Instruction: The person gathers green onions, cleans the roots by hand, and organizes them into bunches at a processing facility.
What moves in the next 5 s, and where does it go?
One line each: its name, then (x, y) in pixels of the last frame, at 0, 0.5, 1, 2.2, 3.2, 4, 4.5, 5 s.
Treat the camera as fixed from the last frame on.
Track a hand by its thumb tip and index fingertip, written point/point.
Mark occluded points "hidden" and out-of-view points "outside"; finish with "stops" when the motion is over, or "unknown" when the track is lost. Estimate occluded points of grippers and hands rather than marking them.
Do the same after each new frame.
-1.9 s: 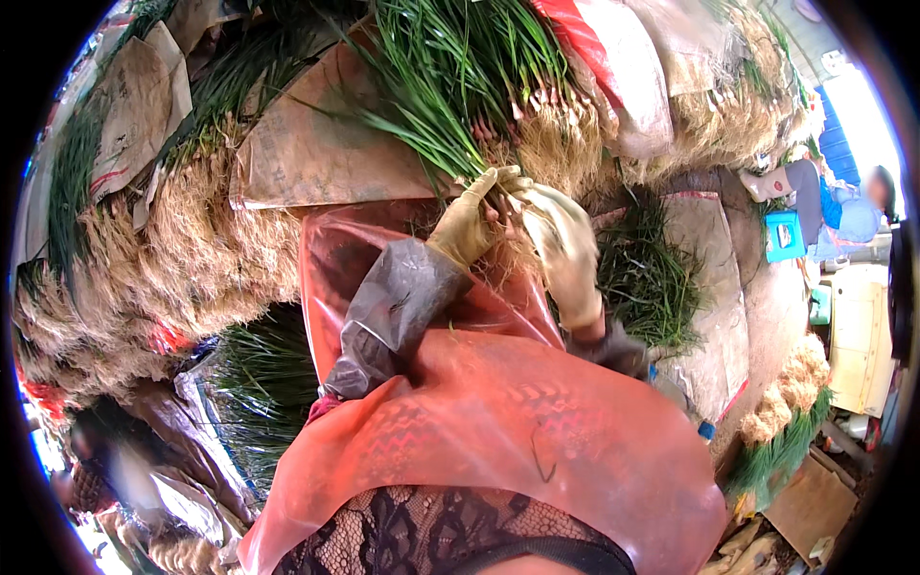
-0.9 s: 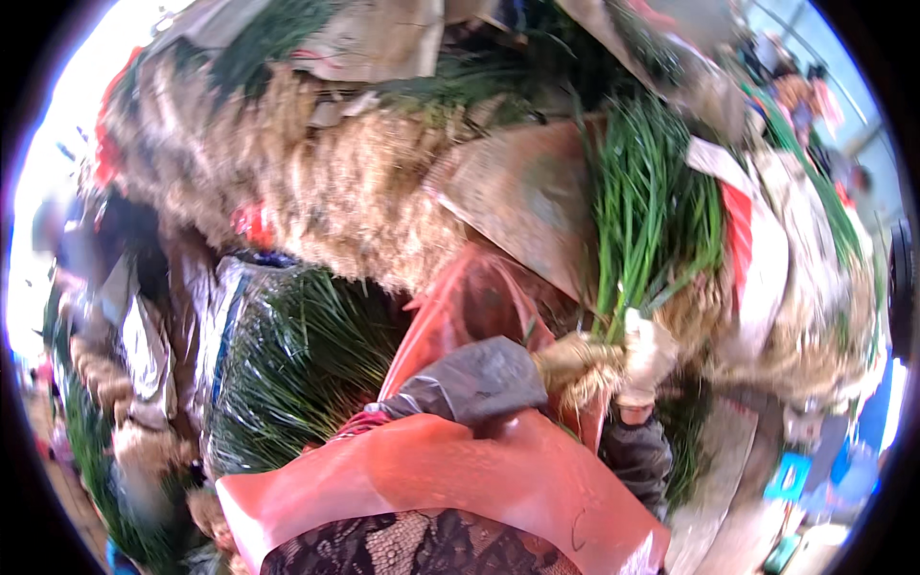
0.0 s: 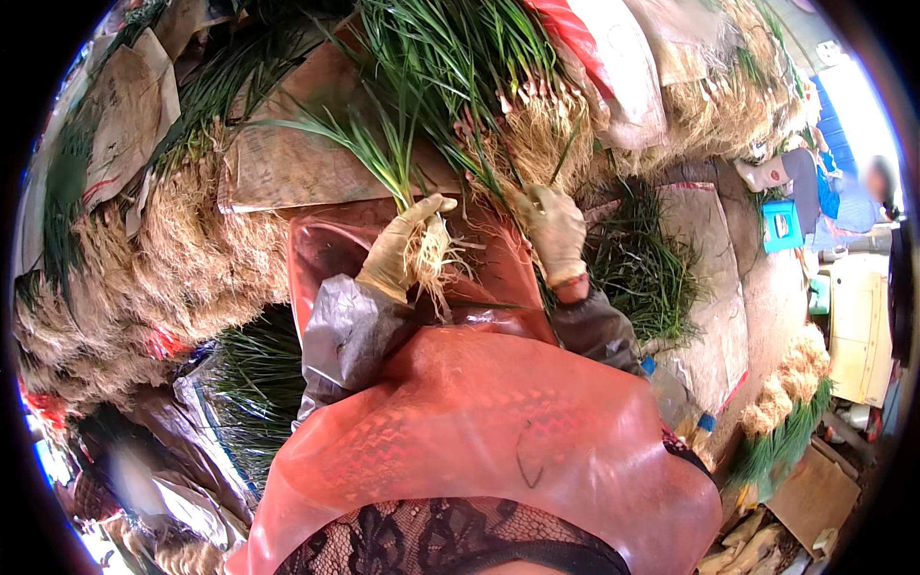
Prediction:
bunch of green onions: (398, 184) (420, 201) (412, 209) (397, 144) (363, 133) (421, 153) (417, 163) (402, 167)
left hand: (428, 200)/(451, 204) (463, 232)/(483, 230) (468, 254)/(479, 261) (443, 171)/(448, 189) (411, 154)/(436, 171) (466, 179)/(480, 187) (471, 195)/(475, 199) (441, 197)/(460, 199)
right hand: (517, 198)/(532, 192) (501, 187)/(502, 180) (445, 229)/(442, 215) (426, 129)/(437, 130) (561, 237)/(568, 232) (490, 134)/(505, 94) (491, 123)/(486, 102) (460, 156)/(463, 149)

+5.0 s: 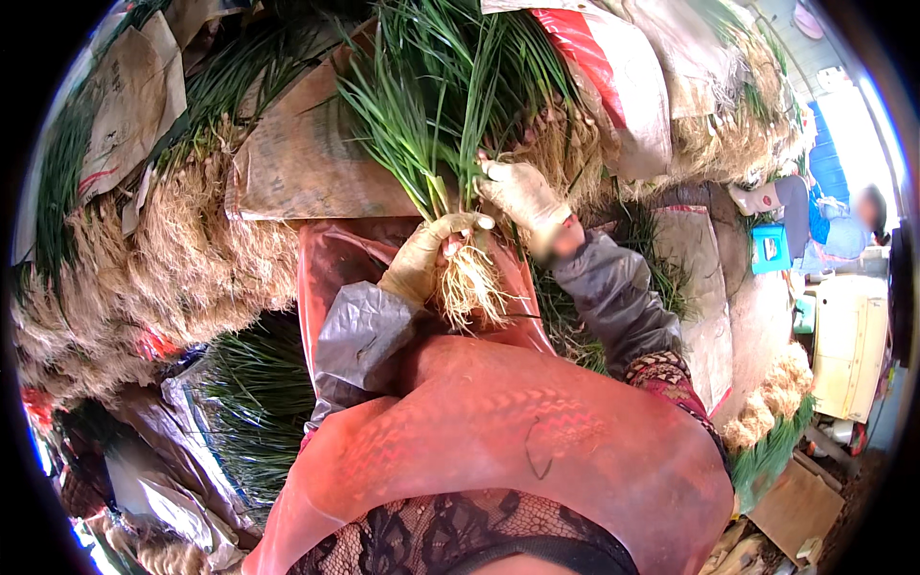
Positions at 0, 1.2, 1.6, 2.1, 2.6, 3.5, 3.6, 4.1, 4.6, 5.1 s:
bunch of green onions: (427, 184) (391, 149) (392, 189) (418, 205) (351, 192) (370, 210) (375, 209) (356, 217) (398, 204) (405, 220)
left hand: (468, 221)/(486, 223) (444, 171)/(461, 176) (440, 199)/(452, 192) (459, 236)/(470, 237) (380, 206)/(398, 204) (406, 221)/(430, 221) (412, 223)/(433, 222) (413, 234)/(434, 226) (448, 221)/(453, 228) (450, 245)/(459, 246)
right hand: (483, 177)/(485, 171) (588, 291)/(596, 285) (505, 166)/(502, 159) (479, 222)/(466, 211) (572, 302)/(572, 291) (479, 204)/(501, 201) (467, 195)/(488, 191) (543, 232)/(554, 228) (441, 189)/(445, 189) (427, 202)/(434, 214)

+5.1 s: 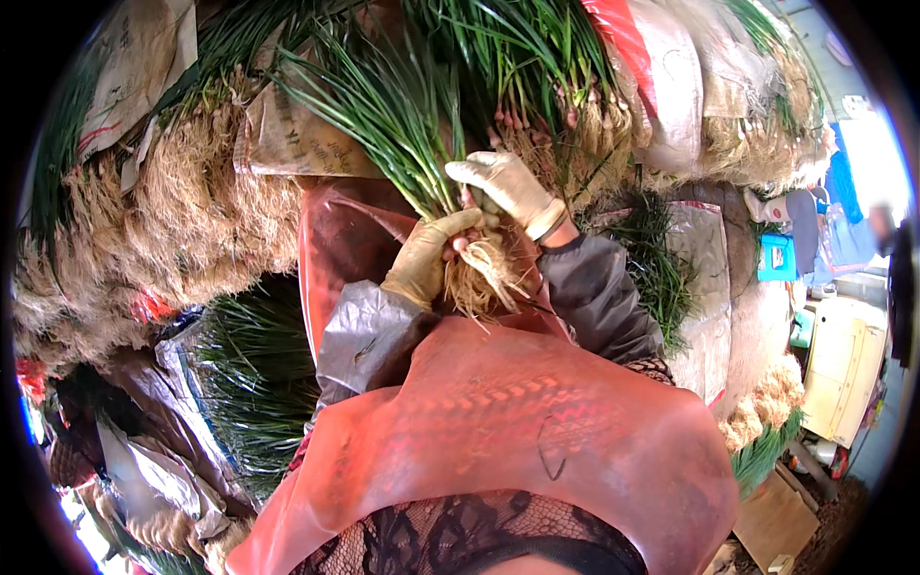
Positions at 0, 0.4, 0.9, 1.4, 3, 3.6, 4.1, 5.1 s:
bunch of green onions: (428, 184) (421, 171) (424, 151) (441, 155) (399, 200) (395, 185) (439, 172) (434, 199)
left hand: (474, 214)/(483, 216) (467, 220)/(479, 209) (469, 174)/(475, 180) (484, 183)/(503, 179) (432, 227)/(443, 227) (411, 217)/(441, 190) (476, 195)/(496, 197) (468, 242)/(481, 241)
right hand: (454, 167)/(459, 181) (524, 197)/(543, 195) (469, 145)/(479, 144) (557, 95)/(572, 92) (547, 176)/(547, 158) (525, 148)/(539, 138) (517, 178)/(522, 173) (483, 203)/(474, 165)

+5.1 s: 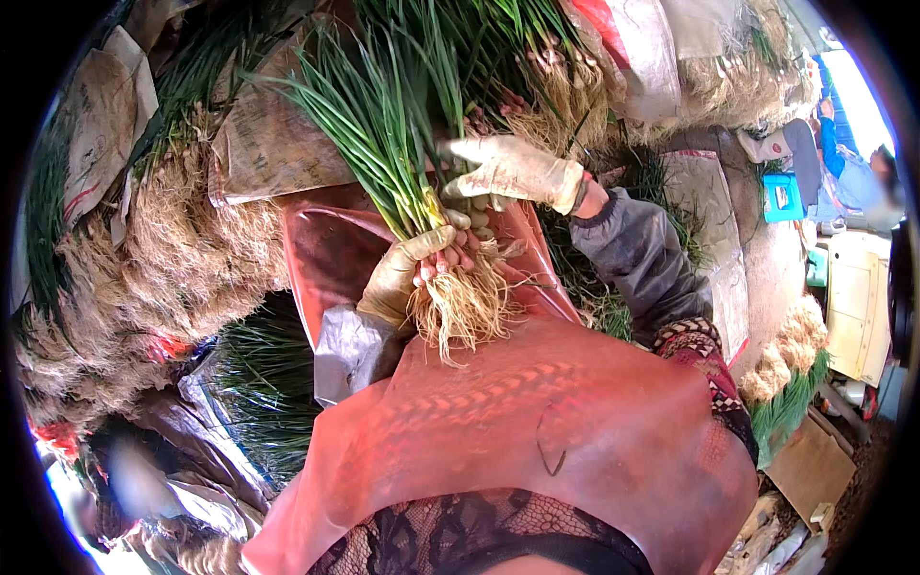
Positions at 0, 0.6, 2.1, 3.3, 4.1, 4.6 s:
bunch of green onions: (405, 194) (357, 208) (390, 226) (413, 168) (329, 351) hidden
left hand: (447, 231)/(461, 227) (380, 238)/(403, 232) (397, 274)/(443, 240) (500, 217)/(508, 211) (361, 348)/(367, 342) (272, 323)/(254, 303)
right hand: (456, 189)/(443, 152) (488, 159)/(496, 143) (554, 201)/(556, 176) (550, 225)/(535, 179) (419, 277)/(401, 264) (470, 140)/(490, 89)

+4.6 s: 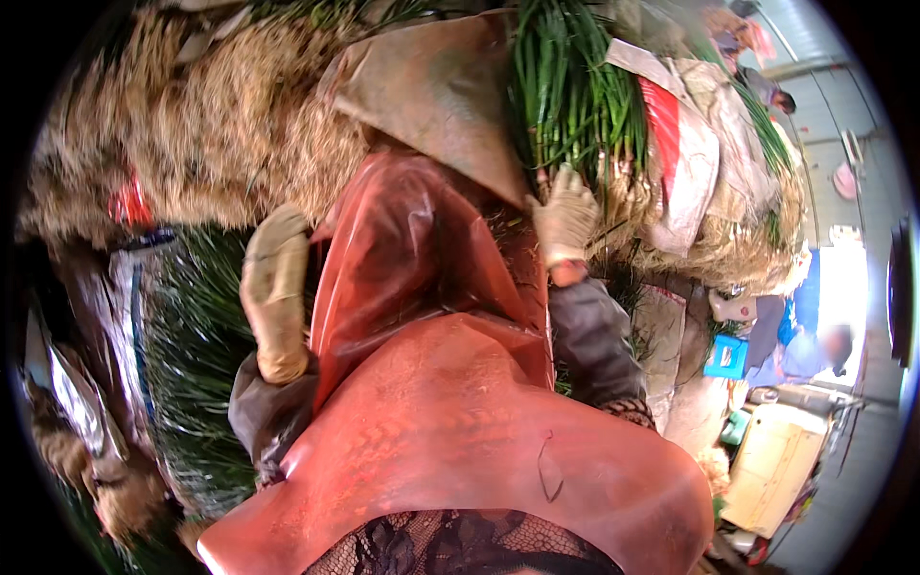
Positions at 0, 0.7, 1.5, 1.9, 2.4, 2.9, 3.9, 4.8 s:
bunch of green onions: hidden (630, 129) (497, 147) (500, 191) (519, 195) (490, 155) (485, 183) (497, 198)
left hand: (299, 240)/(290, 210) (524, 231)/(531, 230) (518, 204)/(538, 223) (522, 230)/(533, 249) (529, 244)/(527, 272) (532, 184)/(533, 202) (515, 229)/(516, 239) (522, 239)/(523, 254)
right hand: (534, 193)/(574, 164) (642, 163)/(642, 161) (554, 217)/(569, 218) (536, 228)/(519, 203) (569, 258)/(580, 259) (579, 205)/(589, 208) (514, 186)/(527, 188) (536, 207)/(530, 215)

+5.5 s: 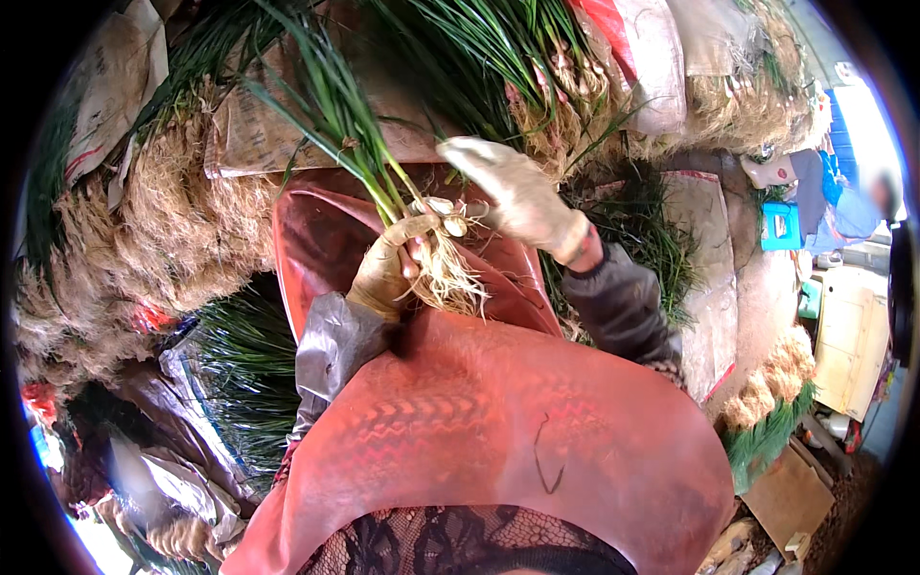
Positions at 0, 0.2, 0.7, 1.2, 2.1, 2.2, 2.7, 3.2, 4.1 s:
bunch of green onions: (382, 184) (375, 185) (408, 172) (429, 172) (423, 177) (422, 180) (396, 190) (403, 183) (414, 186)
left hand: (429, 214)/(447, 206) (401, 221)/(423, 221) (452, 192)/(472, 200) (464, 204)/(475, 212) (459, 206)/(476, 204) (448, 213)/(464, 212) (440, 221)/(447, 208) (438, 212)/(451, 208) (444, 219)/(456, 219)
right hand: (477, 201)/(456, 166) (507, 199)/(506, 201) (514, 159)/(522, 158) (482, 168)/(473, 176) (495, 181)/(509, 183) (475, 204)/(485, 198) (502, 174)/(506, 171) (486, 174)/(468, 176) (469, 180)/(456, 184)

